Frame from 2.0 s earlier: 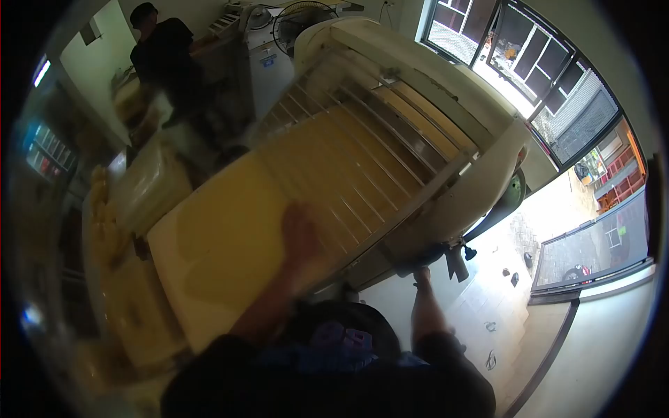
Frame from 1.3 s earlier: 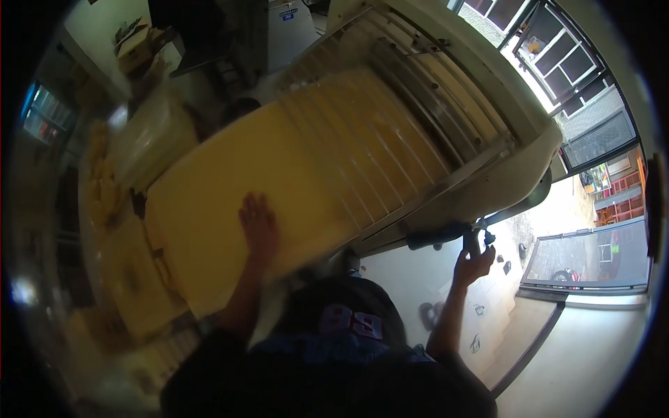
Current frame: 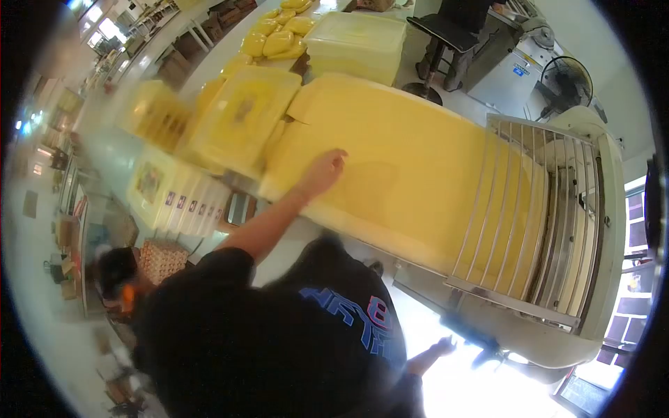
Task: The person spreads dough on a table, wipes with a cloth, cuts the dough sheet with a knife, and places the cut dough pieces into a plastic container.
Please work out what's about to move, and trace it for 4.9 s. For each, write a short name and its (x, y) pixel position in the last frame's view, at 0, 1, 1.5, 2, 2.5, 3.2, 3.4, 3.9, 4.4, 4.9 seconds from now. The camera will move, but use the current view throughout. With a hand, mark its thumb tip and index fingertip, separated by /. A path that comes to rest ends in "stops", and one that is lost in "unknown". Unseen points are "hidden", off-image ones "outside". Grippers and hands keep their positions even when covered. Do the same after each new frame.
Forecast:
yellow dough sheet: (402, 172) (436, 172) (469, 178) (480, 196) (503, 212) (540, 237) stops
left hand: (342, 162)/(344, 157) (382, 107)/(374, 106) (396, 110)/(390, 107) (417, 130)/(413, 127) (381, 144)/(388, 133) (408, 195)/(419, 185) (454, 225)/(464, 209) (478, 302)/(500, 292) stops
right hand: (456, 340)/(457, 336) (347, 168)/(351, 166) (395, 167)/(398, 158) (409, 191)/(411, 194) (422, 220)/(440, 218) (431, 342)/(434, 347) (463, 345)/(461, 348) (481, 328)/(478, 332) (453, 330)/(451, 333) (466, 368)/(484, 372)

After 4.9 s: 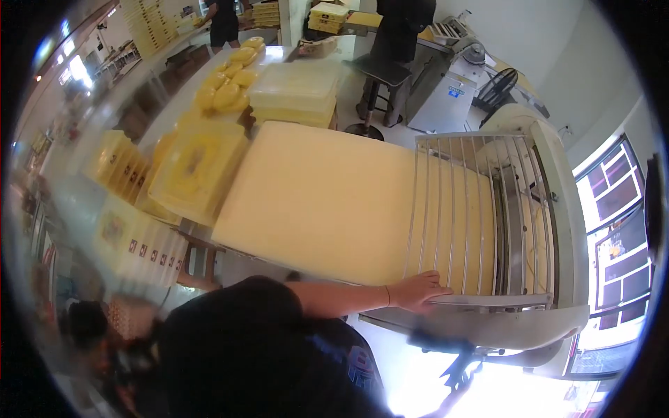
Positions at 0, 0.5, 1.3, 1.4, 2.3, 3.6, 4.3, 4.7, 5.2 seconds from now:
left hand: (433, 305)/(451, 291) (433, 307)/(452, 291) (335, 231)/(331, 211) (317, 228)/(313, 208) (233, 222)/(219, 214) (233, 223)/(221, 215) (240, 223)/(223, 212) (241, 222)/(225, 212) (310, 223)/(300, 206)
right hand: (448, 377)/(469, 376) (469, 359)/(472, 362) (428, 341)/(430, 342) (426, 343)/(427, 345) (404, 333)/(406, 334) (402, 329)/(404, 332) (411, 329)/(414, 332) (420, 332)/(422, 336) (425, 342)/(429, 341)

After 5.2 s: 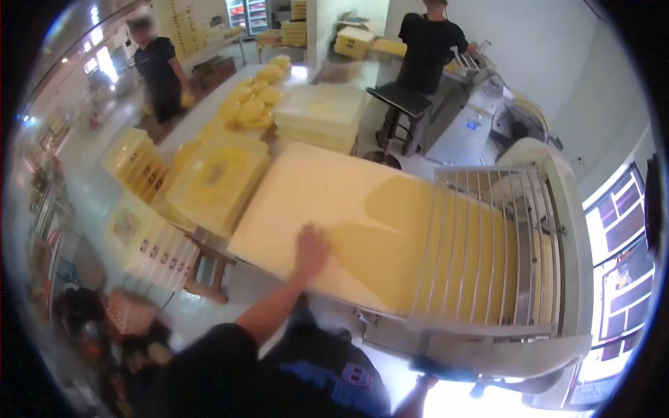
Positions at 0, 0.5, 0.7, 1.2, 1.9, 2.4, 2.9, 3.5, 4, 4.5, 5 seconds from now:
translucent plastic container: (131, 233) (131, 233) (131, 233) (131, 233) (131, 233) (131, 233) (130, 229) (127, 193) (194, 170) (207, 175) (198, 173)
plastic lid with colorful label: (122, 226) (122, 226) (122, 226) (122, 226) (122, 226) (122, 226) (121, 222) (118, 183) (177, 157) (187, 160) (174, 154)
left hand: (328, 246)/(319, 229) (296, 229)/(283, 214) (295, 228)/(282, 213) (290, 229)/(277, 212) (247, 234)/(249, 222) (142, 247)/(144, 244) (135, 254)/(140, 254) (112, 231)/(115, 231) (160, 192)/(160, 195) (166, 194)/(164, 195) (166, 183)/(168, 162)
right hand: (427, 369)/(431, 369) (401, 361)/(402, 360) (383, 361)/(382, 362) (356, 340)/(356, 338) (253, 238)/(257, 231) (237, 245)/(239, 241) (203, 219)/(206, 216) (136, 205)/(132, 188) (185, 216)/(179, 193) (197, 217)/(185, 190) (183, 198)/(174, 181)

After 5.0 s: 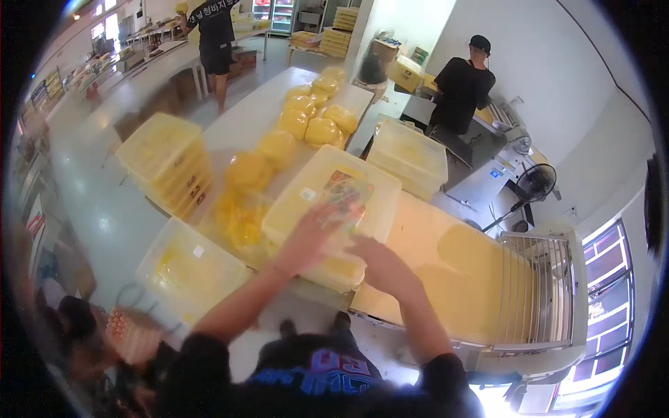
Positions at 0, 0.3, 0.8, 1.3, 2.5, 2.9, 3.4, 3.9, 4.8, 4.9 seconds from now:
plastic lid with colorful label: (334, 204) (310, 161) (188, 258) (193, 269) stops
left hand: (326, 244)/(343, 221) (286, 216)/(286, 189) (173, 286)/(167, 278) (174, 313)/(171, 311) (283, 215)/(270, 201) (289, 216)/(278, 205) stops
right hand: (367, 272)/(347, 246) (400, 250)/(403, 224) (364, 255)/(365, 237) (333, 248)/(333, 245) (354, 215)/(360, 211) (331, 224)/(329, 223) (350, 191)/(355, 176) (337, 210)/(336, 201) (321, 193)/(318, 186) (318, 195)/(314, 187)

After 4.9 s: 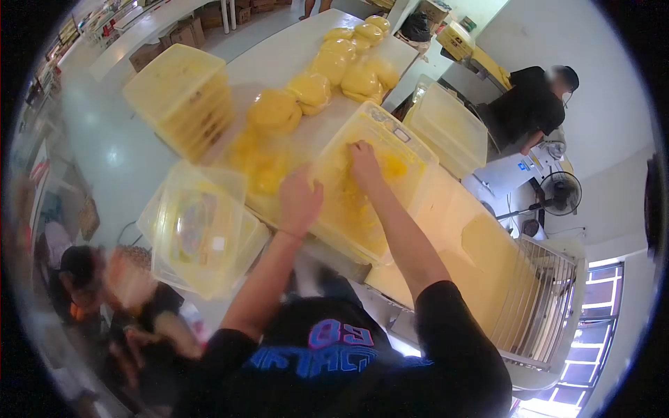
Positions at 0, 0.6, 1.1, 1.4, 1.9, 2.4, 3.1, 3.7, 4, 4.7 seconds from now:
right hand: (354, 156)/(351, 146) (383, 174)/(382, 171) (351, 196)/(353, 192) (360, 205)/(360, 200) (368, 223)/(364, 217) (413, 164)/(412, 162) (391, 200)/(392, 197) (377, 219)/(376, 216) (378, 220)/(377, 214) (419, 213)/(421, 205)

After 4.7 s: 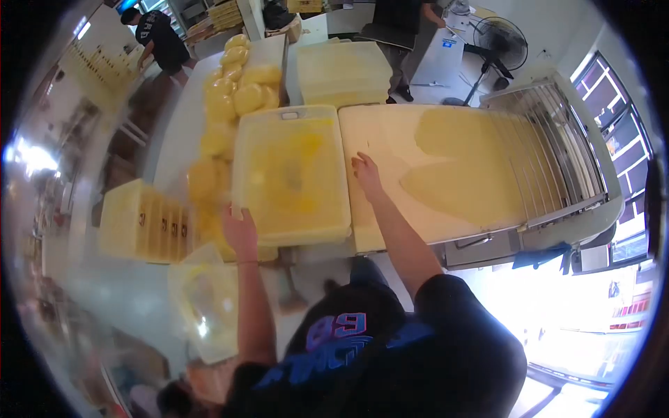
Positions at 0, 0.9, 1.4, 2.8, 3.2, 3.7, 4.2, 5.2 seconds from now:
blue cloth: (541, 256) (541, 256) (541, 256) (567, 242) (520, 204) (468, 189) (483, 218) (477, 228)
left hand: (243, 209)/(233, 204) (241, 209)/(229, 204) (402, 229)/(399, 208) (504, 224)/(502, 212) (517, 196)/(523, 199) (461, 181)/(481, 185) (504, 222)/(506, 206) (478, 192)/(477, 190)
right hand: (357, 160)/(355, 152) (355, 196)/(352, 180) (438, 270)/(439, 254) (581, 245)/(581, 241) (540, 200)/(538, 189) (484, 220)/(478, 201) (489, 217)/(481, 207) (488, 203)/(488, 192)

